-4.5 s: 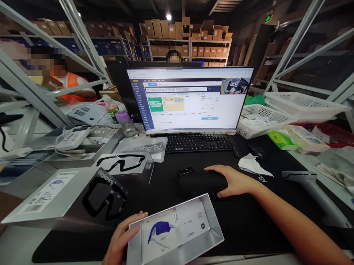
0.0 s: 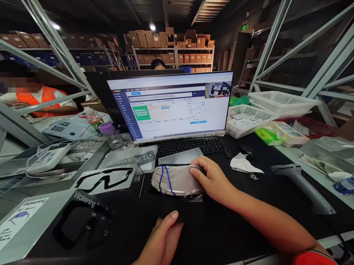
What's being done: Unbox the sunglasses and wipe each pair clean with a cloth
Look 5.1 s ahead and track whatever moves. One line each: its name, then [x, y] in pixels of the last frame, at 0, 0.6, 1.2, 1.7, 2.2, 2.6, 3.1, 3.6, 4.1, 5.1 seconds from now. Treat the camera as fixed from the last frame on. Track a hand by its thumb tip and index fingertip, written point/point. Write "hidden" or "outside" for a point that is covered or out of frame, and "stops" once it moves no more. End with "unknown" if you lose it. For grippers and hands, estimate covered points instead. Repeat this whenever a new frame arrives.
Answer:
black zippered glasses case: [177, 206] [176, 207] [175, 194] [177, 198] [178, 195] [177, 195] [176, 193] [178, 192] [173, 209] hidden
grey drawstring pouch: [177, 180] [172, 184] [179, 169] [202, 145] [196, 157] [203, 158] [208, 158] [205, 163] [175, 185] [160, 194]
left hand: [178, 212]/[183, 205] [201, 251]/[195, 214] [182, 207]/[180, 198] [186, 217]/[178, 199] [200, 245]/[197, 218] [189, 229]/[186, 201] [186, 229]/[187, 203] [179, 218]/[191, 200] [155, 208]/[144, 201] [152, 209]/[158, 212]
right hand: [192, 169]/[191, 173] [185, 171]/[187, 176] [192, 158]/[193, 167] [219, 138]/[218, 145] [210, 145]/[210, 152] [214, 144]/[214, 151] [216, 143]/[219, 151] [212, 146]/[216, 155] [194, 169]/[193, 175] [181, 211]/[170, 215]

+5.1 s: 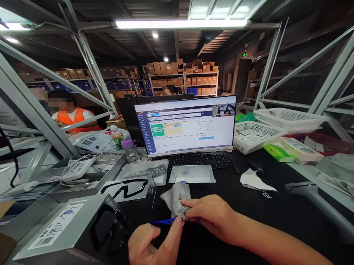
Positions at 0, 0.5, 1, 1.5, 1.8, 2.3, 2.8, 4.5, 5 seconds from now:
grey drawstring pouch: [177, 200] [175, 196] [175, 196] [179, 196] [180, 195] [181, 197] [183, 199] [160, 187] [163, 194]
left hand: [170, 215]/[175, 217] [183, 226]/[191, 223] [179, 219]/[186, 223] [177, 219]/[183, 220] [167, 214]/[175, 216] [172, 212]/[173, 199] [172, 210]/[178, 205] [142, 189]/[141, 189] [154, 214]/[163, 207]
right hand: [196, 218]/[186, 219] [192, 216]/[188, 215] [195, 208]/[191, 210] [204, 191]/[201, 192] [209, 201]/[192, 187] [197, 205]/[186, 193] [199, 207]/[185, 207] [214, 171]/[211, 169] [216, 164]/[213, 160]

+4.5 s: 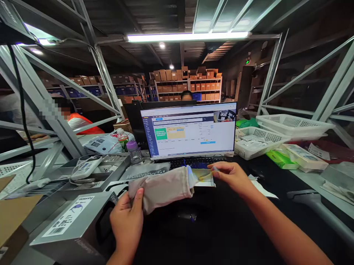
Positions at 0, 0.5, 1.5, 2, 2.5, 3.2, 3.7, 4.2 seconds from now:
grey drawstring pouch: [161, 188] [164, 195] [159, 203] [159, 198] [155, 207] [157, 211] [158, 211] hidden
mirrored sunglasses: [201, 175] [199, 171] [181, 192] [186, 207] [156, 210] [133, 187] [151, 196] hidden
translucent plastic sleeve: hidden hidden [206, 215] [221, 209] [234, 203] [165, 198] [191, 205] [207, 207]
white cleaning cloth: [262, 189] [262, 189] [262, 189] [262, 189] [262, 189] [262, 189] [262, 189] [252, 183]
left hand: [145, 189]/[144, 189] [154, 214]/[163, 209] [163, 198]/[168, 196] [178, 231]/[180, 199] [153, 200]/[153, 197] [138, 190]/[140, 191] [153, 193]/[150, 193] unknown
right hand: [212, 174]/[210, 171] [215, 167]/[212, 164] [197, 184]/[195, 189] [201, 200]/[195, 201] [222, 185]/[226, 193] [197, 206]/[197, 218] [229, 235]/[214, 210] [262, 190]/[260, 192]

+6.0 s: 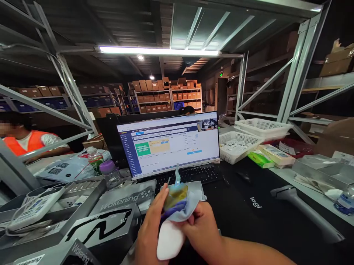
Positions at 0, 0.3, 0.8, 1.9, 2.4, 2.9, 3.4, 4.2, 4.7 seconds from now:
mirrored sunglasses: [176, 199] [179, 191] [177, 200] [177, 222] [177, 222] [176, 228] [176, 232] [174, 237] [186, 177]
white cleaning cloth: [178, 225] [186, 209] [178, 229] [174, 244] [171, 249] [183, 247] [193, 246] [192, 264] [194, 212]
left hand: [172, 218]/[166, 192] [171, 222]/[180, 197] [169, 219]/[167, 193] [165, 218]/[177, 205] [170, 223]/[179, 222] [164, 224]/[174, 217] [158, 223]/[169, 217] [150, 227]/[165, 222] [153, 214]/[148, 194]
right hand: [175, 223]/[195, 226] [192, 191]/[193, 186] [171, 227]/[186, 224] [184, 227]/[192, 235] [177, 227]/[194, 230] unknown

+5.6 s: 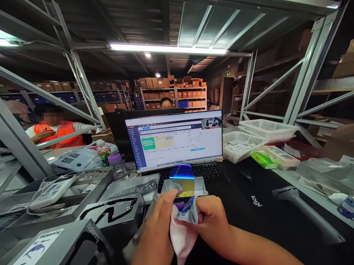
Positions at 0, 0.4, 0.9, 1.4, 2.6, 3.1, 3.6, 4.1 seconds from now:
grey drawstring pouch: [136, 239] [134, 243] [132, 247] hidden hidden hidden hidden hidden
mirrored sunglasses: [183, 188] [184, 191] [179, 188] [191, 185] [177, 183] [192, 186] [185, 186] [194, 192]
white cleaning cloth: [184, 228] [201, 207] [175, 222] [205, 219] [187, 204] [198, 215] [188, 215] [217, 193]
left hand: [171, 214]/[176, 193] [174, 226]/[190, 197] [170, 209]/[174, 191] [169, 214]/[186, 197] [157, 205]/[167, 196] [177, 211]/[183, 204] [173, 207]/[175, 200] [179, 206]/[180, 204]
right hand: [180, 217]/[202, 224] [197, 186]/[210, 185] [177, 218]/[186, 226] [196, 196]/[213, 192] [184, 200]/[185, 200] [197, 190]/[196, 190] [179, 204]/[182, 206] [213, 162]/[209, 168]

